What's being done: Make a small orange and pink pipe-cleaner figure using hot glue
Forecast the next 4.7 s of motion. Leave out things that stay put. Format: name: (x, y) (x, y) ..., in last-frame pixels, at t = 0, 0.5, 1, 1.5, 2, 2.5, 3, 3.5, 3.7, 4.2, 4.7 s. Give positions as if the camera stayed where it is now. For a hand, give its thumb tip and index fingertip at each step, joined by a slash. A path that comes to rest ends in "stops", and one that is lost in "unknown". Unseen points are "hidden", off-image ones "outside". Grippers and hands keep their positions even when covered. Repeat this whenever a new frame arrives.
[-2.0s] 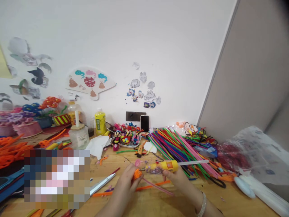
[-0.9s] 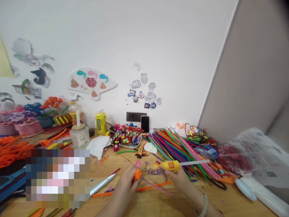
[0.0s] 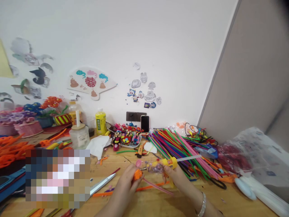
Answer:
yellow hot glue gun: (166, 163) (166, 166) (167, 165) (168, 164) (167, 165) (168, 166) (168, 166) (168, 161) (166, 159) (173, 166) (173, 166)
pink pipe cleaner with coiled end: (152, 184) (152, 184) (152, 184) (152, 184) (152, 184) (152, 184) (152, 184) (152, 184) (152, 184) (152, 184) (147, 191)
left hand: (142, 175)/(140, 182) (142, 174)/(141, 182) (142, 173)/(141, 181) (142, 173)/(140, 181) (141, 176)/(142, 182) (141, 176)/(141, 182) (141, 174)/(140, 181) (143, 175)/(143, 180) (145, 177)/(145, 182) (145, 175)/(146, 180) (150, 178)/(148, 186)
right hand: (164, 166)/(163, 172) (164, 170)/(162, 175) (165, 169)/(166, 177) (165, 168)/(165, 175) (164, 170)/(164, 174) (164, 171)/(164, 174) (165, 172)/(164, 173) (164, 163)/(166, 166) (170, 161)/(168, 158) (161, 166)/(156, 158) (153, 171)/(152, 174)

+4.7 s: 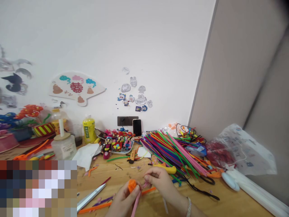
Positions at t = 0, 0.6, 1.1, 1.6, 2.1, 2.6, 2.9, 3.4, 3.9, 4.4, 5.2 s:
orange pipe-cleaner figure body: (132, 186) (135, 191) (129, 186) (128, 185) (125, 184) (127, 184) (126, 184) (126, 183) (126, 182) (130, 184) (134, 185)
pink pipe cleaner with coiled end: (137, 199) (142, 184) (140, 192) (137, 192) (145, 180) (148, 193) (155, 182) (152, 173) (153, 164) (138, 180) (137, 180)
left hand: (140, 185)/(140, 193) (144, 190)/(140, 195) (138, 185)/(138, 190) (138, 180)/(134, 191) (137, 178)/(133, 191) (138, 180)/(135, 191) (137, 178)/(136, 181) (139, 179)/(136, 191) (138, 177)/(135, 185) (140, 182)/(138, 180) (139, 186)/(141, 184)
right hand: (144, 177)/(144, 179) (141, 178)/(142, 180) (138, 181)/(139, 184) (138, 183)/(136, 178) (139, 188)/(135, 182) (139, 184)/(135, 186) (141, 181)/(139, 189) (149, 172)/(142, 187) (149, 180)/(141, 177) (144, 182)/(135, 177) (143, 184)/(134, 178)

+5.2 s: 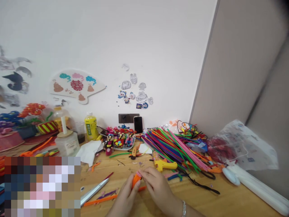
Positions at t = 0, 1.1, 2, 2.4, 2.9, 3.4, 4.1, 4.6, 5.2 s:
left hand: (141, 181)/(143, 178) (139, 180)/(142, 180) (139, 180)/(142, 183) (137, 180)/(140, 188) (139, 181)/(143, 187) (139, 181)/(143, 186) (138, 181)/(140, 187) (137, 180)/(140, 183) (138, 181)/(142, 181)
right hand: (145, 179)/(136, 173) (145, 184)/(136, 172) (145, 183)/(136, 171) (145, 184)/(136, 172) (145, 184)/(137, 169) (145, 181)/(138, 169) (143, 179)/(138, 172) (143, 180)/(138, 172) (141, 180)/(137, 180)

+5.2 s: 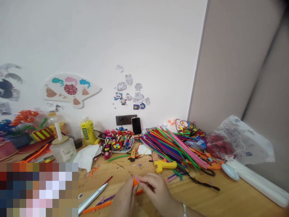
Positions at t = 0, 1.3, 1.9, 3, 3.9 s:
left hand: (138, 184)/(142, 183) (137, 185)/(141, 189) (138, 187)/(142, 190) (136, 185)/(140, 191) (137, 187)/(142, 188)
right hand: (140, 183)/(136, 183) (143, 187)/(134, 176) (143, 188)/(135, 173) (144, 191)/(135, 175) (143, 188)/(136, 184)

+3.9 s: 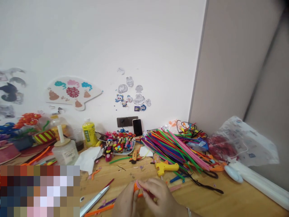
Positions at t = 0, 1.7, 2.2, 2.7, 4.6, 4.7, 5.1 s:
right hand: (145, 190)/(138, 186) (145, 196)/(135, 178) (143, 190)/(137, 176) (146, 190)/(138, 173) (145, 187)/(139, 182) (145, 186)/(138, 181) (143, 189)/(142, 187)

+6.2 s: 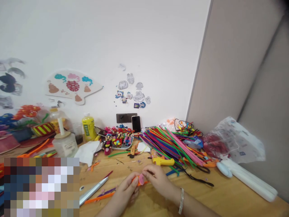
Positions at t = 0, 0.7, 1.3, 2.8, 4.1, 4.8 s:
orange pipe-cleaner figure body: (138, 181) (135, 176) (134, 173) (134, 172) (133, 172) (136, 176)
pink pipe cleaner with coiled end: (141, 179) (139, 175) (139, 172) (138, 171) (137, 170) (141, 174)
left hand: (140, 178)/(140, 185) (138, 176)/(139, 179) (136, 176)/(138, 172) (134, 174)/(138, 170) (134, 173)/(137, 173) (138, 178)/(140, 182)
right hand: (143, 172)/(142, 179) (141, 179)/(142, 182) (142, 176)/(142, 181) (142, 180)/(142, 182) (141, 182)/(142, 183) (145, 179)/(143, 177)

